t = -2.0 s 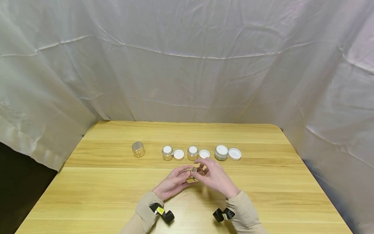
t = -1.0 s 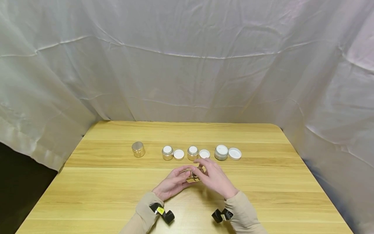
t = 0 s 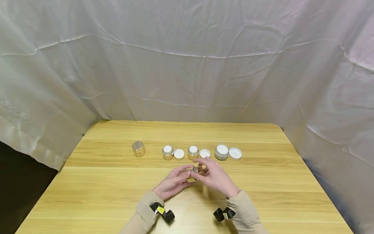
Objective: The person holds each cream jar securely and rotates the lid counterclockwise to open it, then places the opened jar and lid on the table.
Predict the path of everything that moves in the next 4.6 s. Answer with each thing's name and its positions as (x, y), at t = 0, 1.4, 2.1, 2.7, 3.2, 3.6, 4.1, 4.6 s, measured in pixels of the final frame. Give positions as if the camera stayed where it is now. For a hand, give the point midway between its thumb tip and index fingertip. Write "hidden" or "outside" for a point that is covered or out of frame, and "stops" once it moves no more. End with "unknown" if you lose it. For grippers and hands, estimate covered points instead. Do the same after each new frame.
small gold cream jar: (189, 175) (194, 174) (195, 175) (194, 175) (193, 175) (193, 174) (192, 173) (191, 166)
gold jar lid with white lining: (198, 172) (203, 170) (206, 170) stops
right hand: (193, 168) (200, 172) (205, 170) (208, 170) (207, 169) (207, 168) (207, 167) (208, 165)

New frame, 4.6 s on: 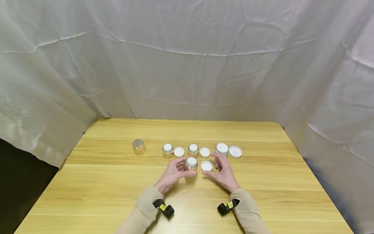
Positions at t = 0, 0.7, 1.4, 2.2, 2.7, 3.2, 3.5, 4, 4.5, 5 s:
left hand: (196, 166) (197, 164) (198, 164) (186, 160) (157, 147) (140, 142) stops
right hand: (208, 163) (214, 157) stops

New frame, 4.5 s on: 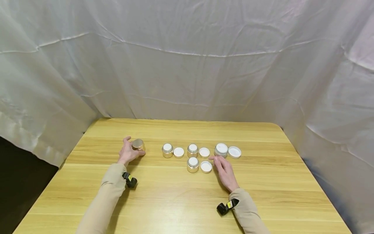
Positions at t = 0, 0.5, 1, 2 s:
gold cream jar: (138, 148) (138, 148) (146, 150) (177, 165)
shiny gold jar lid: (138, 144) (138, 142) (145, 146) (178, 158)
left hand: (138, 144) (139, 143) (150, 148) (180, 162)
right hand: (213, 159) (213, 159) (213, 159) (221, 156)

